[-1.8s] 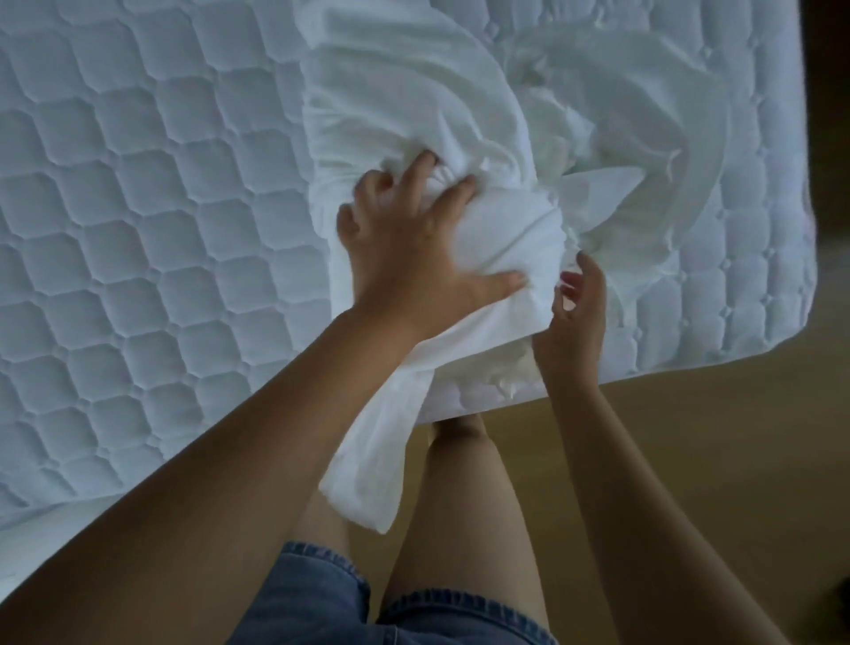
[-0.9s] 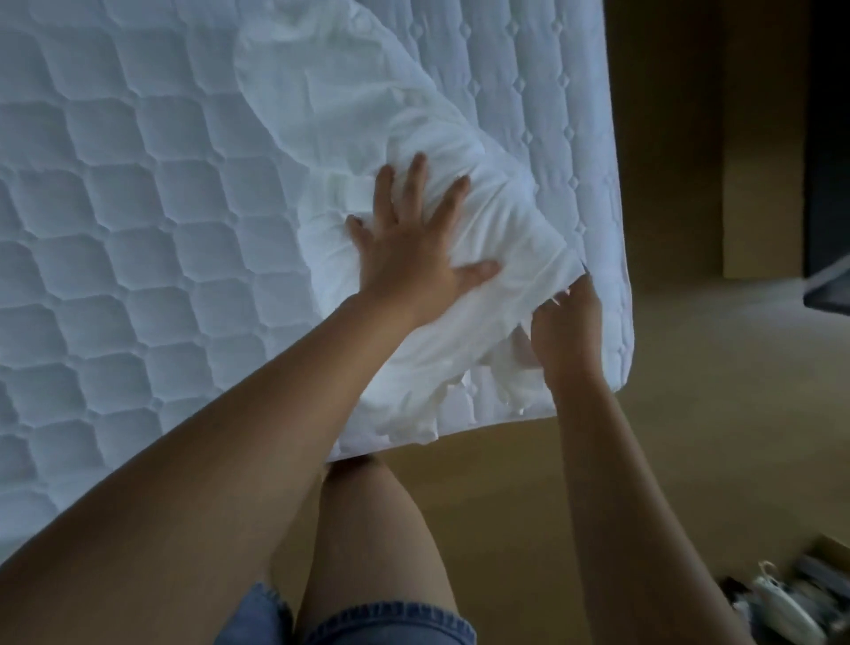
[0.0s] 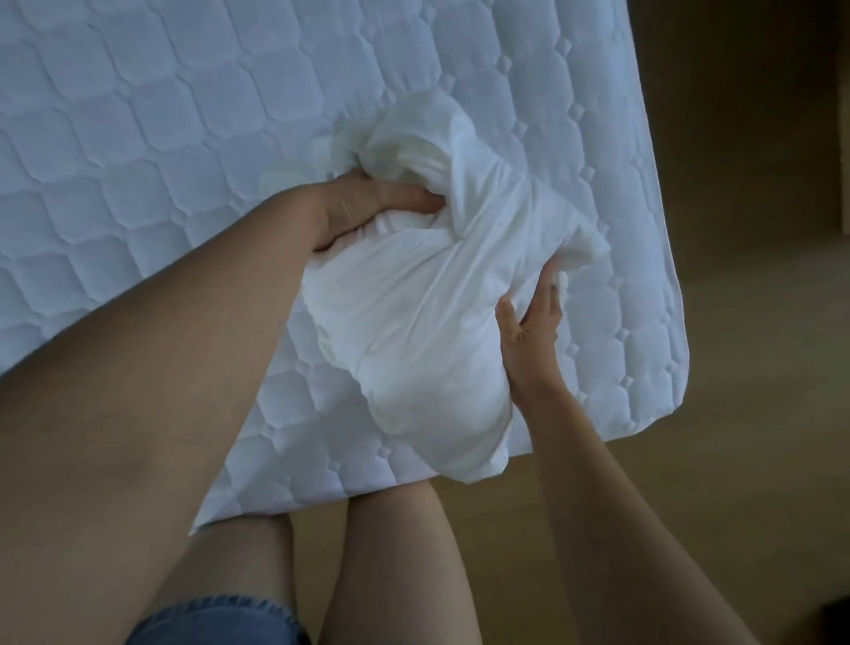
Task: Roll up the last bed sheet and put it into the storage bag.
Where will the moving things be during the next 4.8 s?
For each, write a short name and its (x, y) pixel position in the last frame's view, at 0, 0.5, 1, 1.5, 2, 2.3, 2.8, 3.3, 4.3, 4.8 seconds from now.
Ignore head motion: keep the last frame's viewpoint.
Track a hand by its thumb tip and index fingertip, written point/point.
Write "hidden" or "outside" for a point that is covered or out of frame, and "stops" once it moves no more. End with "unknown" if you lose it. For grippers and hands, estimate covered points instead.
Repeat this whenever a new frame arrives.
white bed sheet: (438, 286) (410, 315) (346, 305) (343, 298) (347, 293) (347, 290) (327, 345) outside outside outside
left hand: (447, 203)/(402, 180) (316, 240)/(303, 250) (330, 293)/(188, 213) (296, 249)/(266, 226) (288, 246)/(261, 233) (294, 245)/(279, 238) (254, 289)/(268, 278) outside outside outside
right hand: (492, 285)/(544, 249) (437, 303)/(477, 256) (355, 284)/(447, 232) (331, 263)/(398, 232) (341, 259)/(433, 232) (349, 252)/(385, 237) (319, 271)/(343, 267) outside/(24, 522) outside outside

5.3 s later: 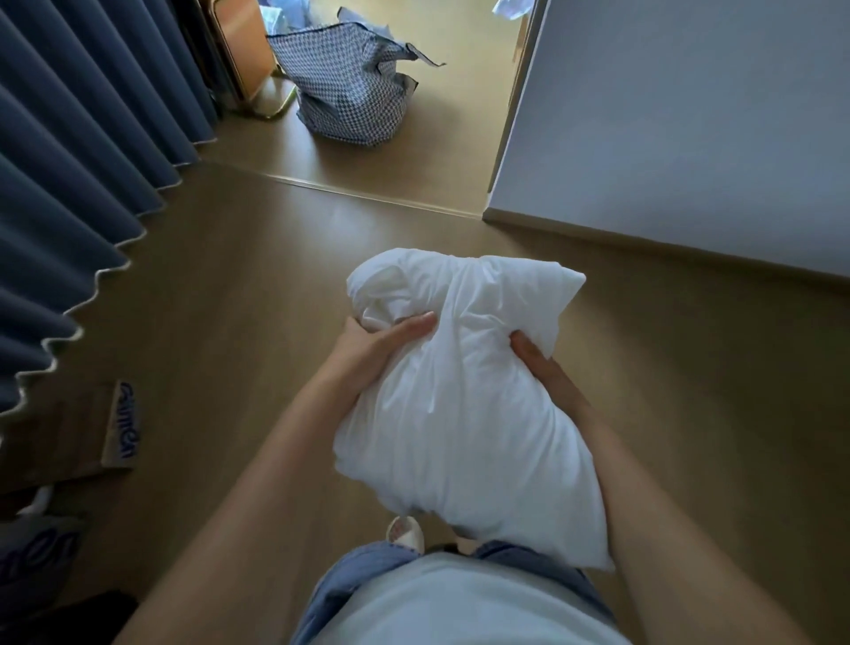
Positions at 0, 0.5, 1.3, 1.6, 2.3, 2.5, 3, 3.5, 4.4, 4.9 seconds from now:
white bed sheet: (467, 399) (422, 179) (315, 9) outside outside outside (329, 23) (329, 31) (317, 17) (322, 29)
houndstooth storage bag: (348, 82) (348, 82) (348, 82) (348, 82) (348, 82) (348, 82) (348, 82) (359, 103) (346, 80) (348, 70)
left hand: (435, 318)/(416, 315) (393, 117)/(384, 134) outside outside outside outside (312, 34)/(311, 62) (319, 84)/(311, 98) (301, 57)/(294, 66) (293, 39)/(295, 36)
right hand: (512, 332)/(504, 330) (444, 121)/(444, 152) outside/(345, 10) outside outside outside (312, 11)/(321, 13) (336, 53)/(331, 38) (315, 48)/(316, 53) (337, 60)/(323, 61)

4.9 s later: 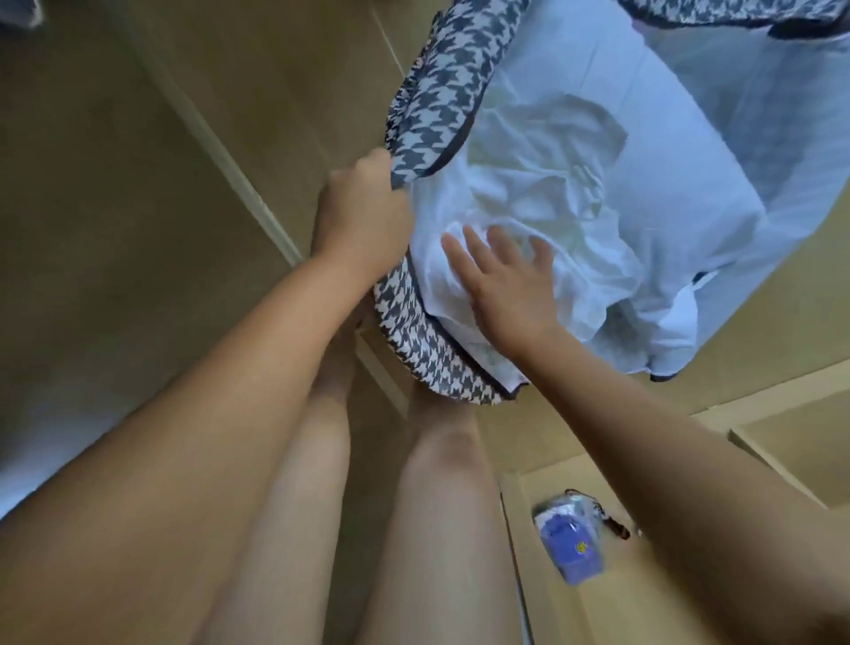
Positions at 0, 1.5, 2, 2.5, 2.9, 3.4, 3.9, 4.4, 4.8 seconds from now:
white bed sheet: (525, 226) (432, 328) stops
houndstooth storage bag: (584, 173) (729, 319) (721, 319) (656, 252) (584, 224) (550, 186) outside outside (693, 380)
left hand: (383, 176)/(387, 197) (468, 375)/(438, 332) (463, 363)/(413, 330) (541, 250)/(494, 226) (607, 178)/(595, 155) (636, 154)/(617, 139) outside outside outside/(794, 385)
right hand: (483, 292)/(457, 241) (534, 524)/(547, 546) (475, 506)/(503, 543) (553, 360)/(567, 408) (689, 170)/(700, 143) (704, 141)/(692, 136) unknown

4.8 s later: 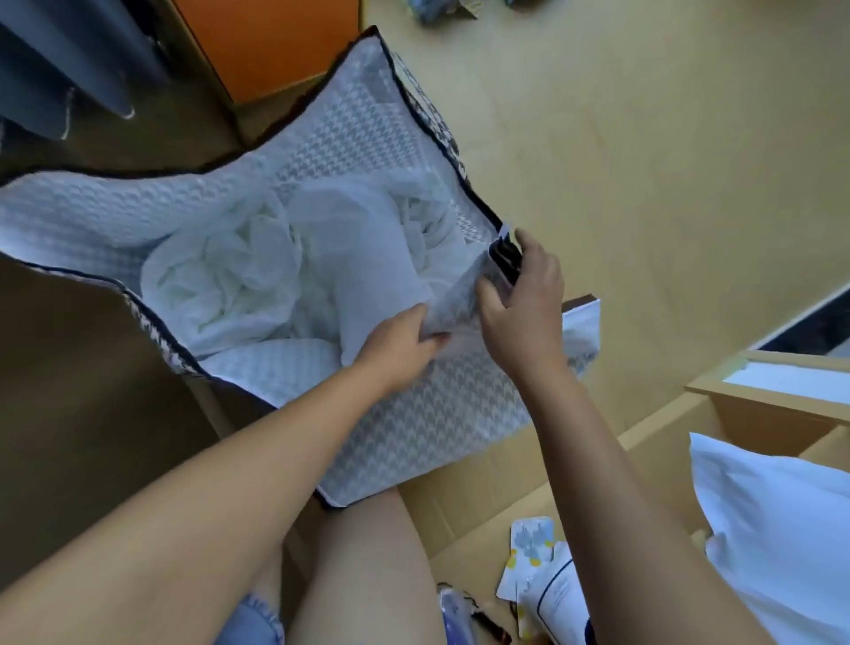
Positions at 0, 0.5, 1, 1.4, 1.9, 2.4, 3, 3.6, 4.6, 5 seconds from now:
houndstooth storage bag: (325, 273) (306, 300) (376, 363) (345, 406) (267, 487) (201, 322) (244, 250) (335, 241) (320, 242) (323, 231)
left hand: (457, 335)/(436, 324) (407, 340)/(387, 367) (604, 511)/(488, 393) (419, 351)/(436, 353) (235, 531)/(233, 351) (64, 130)/(42, 14) (368, 132)/(374, 115) (501, 237)/(487, 248) (438, 127)/(438, 139) (353, 60)/(352, 69)
right hand: (482, 277)/(516, 233) (463, 385)/(484, 379) (525, 331)/(525, 344) (444, 474)/(459, 382) (325, 361)/(332, 351) (165, 120)/(289, 116) (406, 198)/(410, 192) (495, 288)/(507, 277) (456, 183)/(458, 183) (514, 185)/(499, 183)

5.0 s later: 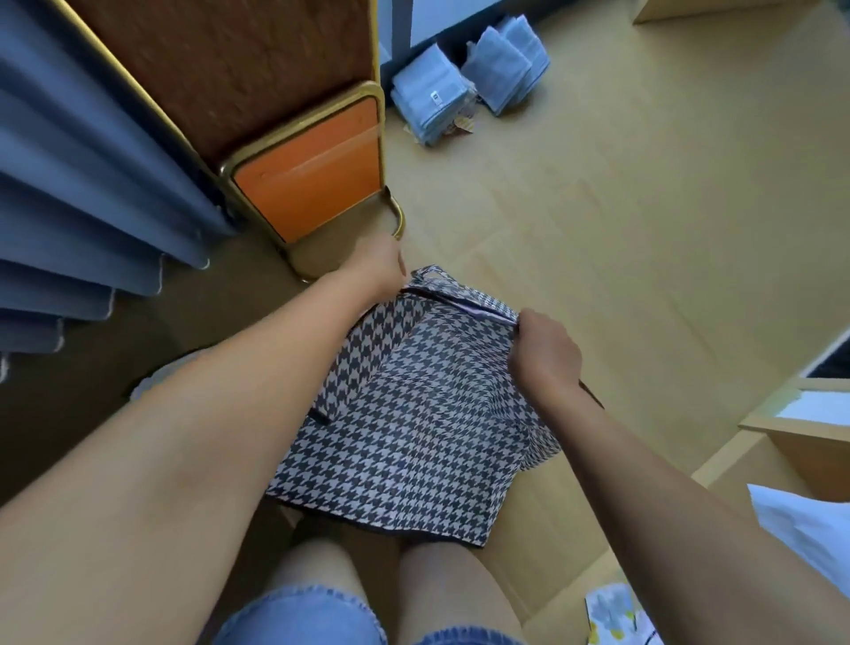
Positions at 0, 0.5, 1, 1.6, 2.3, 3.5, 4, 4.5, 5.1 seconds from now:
houndstooth storage bag: (398, 399) (367, 408) (337, 401) (306, 399) (300, 397) (295, 393) (309, 386) (319, 403) (295, 404)
left hand: (403, 271)/(402, 273) (364, 273)/(372, 276) (296, 280)/(304, 280) (238, 282)/(248, 283) (233, 326)/(235, 336) (226, 363)/(223, 375) (231, 416)/(221, 428) (250, 451)/(234, 467) (221, 446)/(221, 441)
right hand: (534, 335)/(522, 335) (432, 297)/(421, 293) (314, 305)/(310, 282) (271, 290)/(272, 269) (286, 259)/(291, 266) (211, 423)/(199, 428) (223, 447)/(216, 461) (246, 470)/(259, 467) (235, 444)/(245, 448)

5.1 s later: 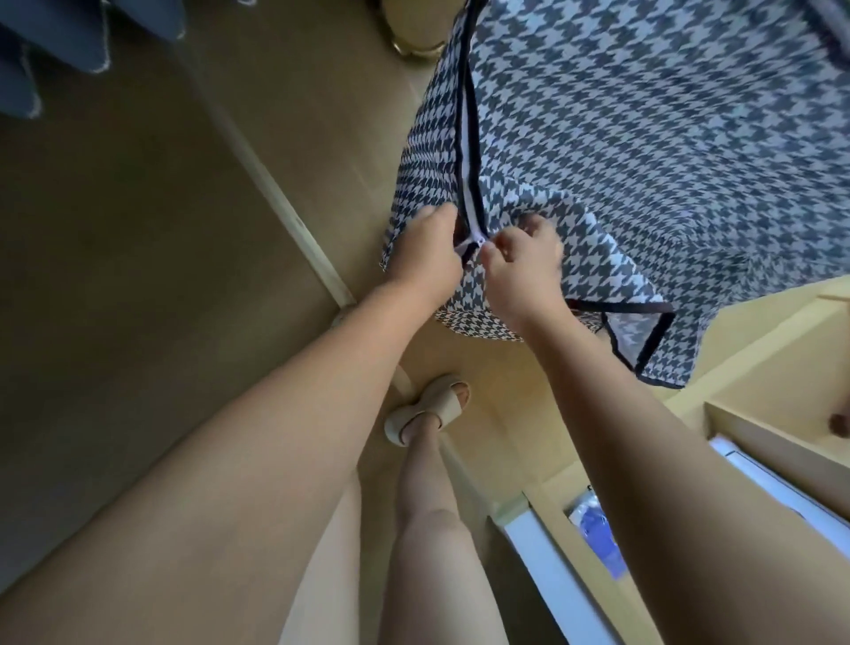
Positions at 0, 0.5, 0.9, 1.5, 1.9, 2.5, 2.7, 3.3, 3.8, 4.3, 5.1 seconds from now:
houndstooth storage bag: (618, 173) (608, 165) (606, 219) (596, 213) (585, 179) (599, 203) (617, 211) (619, 267) (627, 251) (734, 229) (523, 177)
left hand: (448, 241)/(448, 234) (425, 240)/(421, 240) (417, 304)/(384, 298) (460, 229)/(435, 240) (504, 231)/(455, 246) (455, 277)/(428, 280) (512, 275)/(478, 321) (578, 348)/(545, 368) (603, 341)/(578, 350) (530, 310)/(496, 306) (318, 239)/(279, 250)
right hand: (488, 237)/(482, 247) (449, 214)/(446, 235) (451, 255)/(438, 272) (458, 247)/(447, 261) (470, 302)/(466, 313) (551, 340)/(541, 350) (560, 331)/(547, 340) (692, 389)/(678, 389) (699, 365)/(659, 367) (677, 323)/(644, 347) (406, 343)/(386, 374)

